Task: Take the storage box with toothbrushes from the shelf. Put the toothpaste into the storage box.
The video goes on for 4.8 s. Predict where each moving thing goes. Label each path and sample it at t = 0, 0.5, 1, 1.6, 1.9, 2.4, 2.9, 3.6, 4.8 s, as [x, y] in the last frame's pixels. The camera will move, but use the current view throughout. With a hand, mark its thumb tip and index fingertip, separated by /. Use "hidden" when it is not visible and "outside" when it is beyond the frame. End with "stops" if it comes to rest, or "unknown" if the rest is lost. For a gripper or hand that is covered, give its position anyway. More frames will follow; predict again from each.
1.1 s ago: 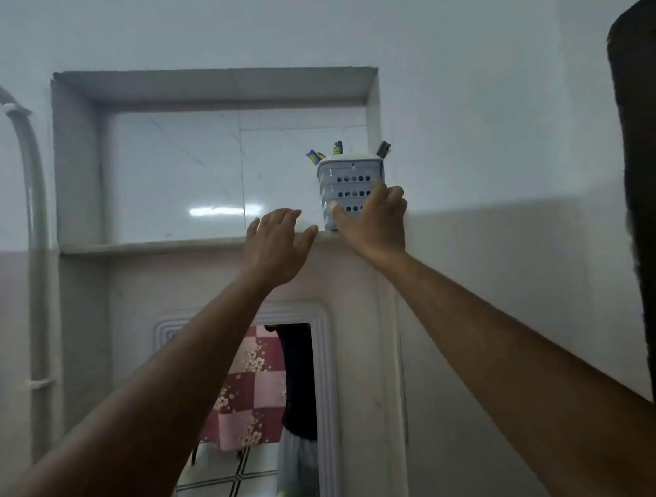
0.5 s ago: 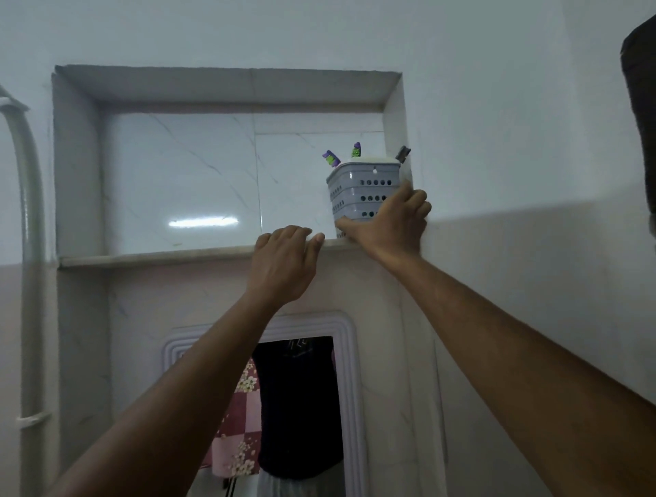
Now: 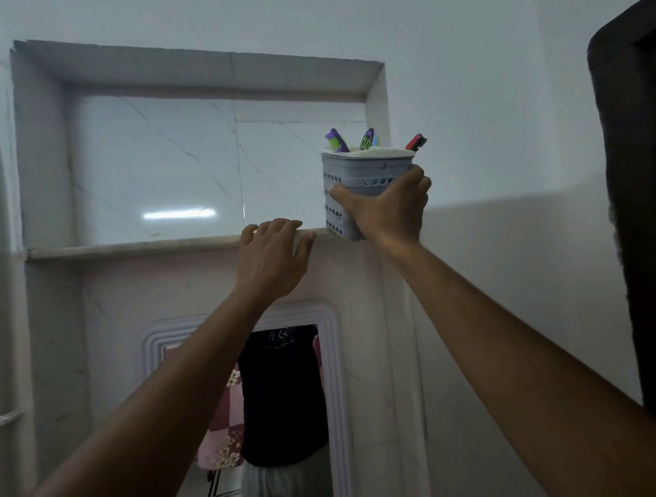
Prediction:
gray perforated toothbrush storage box: [366, 193] [396, 289] outside outside outside outside outside outside outside
left hand: [310, 233]/[296, 226] [331, 297]/[320, 278] outside/[317, 486] outside outside outside outside outside outside
right hand: [333, 187]/[400, 169] [364, 289]/[428, 254] outside/[420, 465] outside outside outside outside outside outside

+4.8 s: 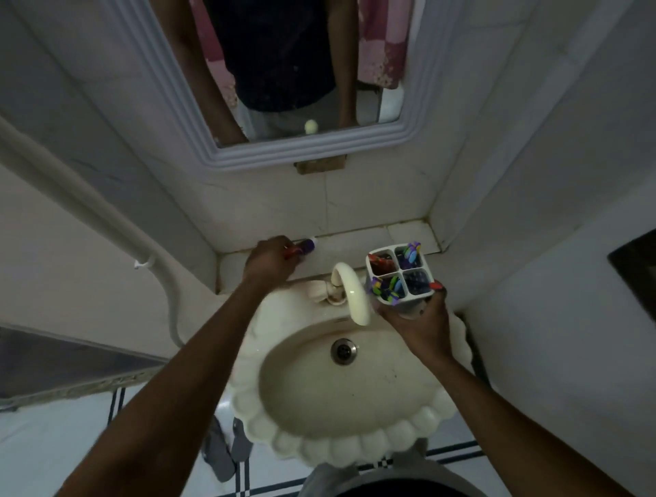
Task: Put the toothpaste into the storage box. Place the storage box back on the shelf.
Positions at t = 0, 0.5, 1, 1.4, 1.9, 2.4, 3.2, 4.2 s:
gray perforated toothbrush storage box: [400, 279] [412, 284] [417, 285] [405, 273] [520, 231] hidden hidden hidden
orange-red toothpaste tube: [381, 263] [386, 262] [390, 261] [393, 260] [516, 166] hidden hidden hidden
red and purple toothpaste tube: [295, 249] [420, 264] [432, 279] [425, 275] [574, 191] hidden hidden hidden
left hand: [302, 257]/[292, 250] [408, 264]/[414, 251] [421, 262]/[423, 258] [381, 252]/[374, 251] [449, 217]/[427, 193] unknown
right hand: [373, 305]/[420, 279] [391, 310]/[426, 278] [396, 309]/[429, 271] [384, 300]/[428, 266] [498, 228]/[561, 189] unknown

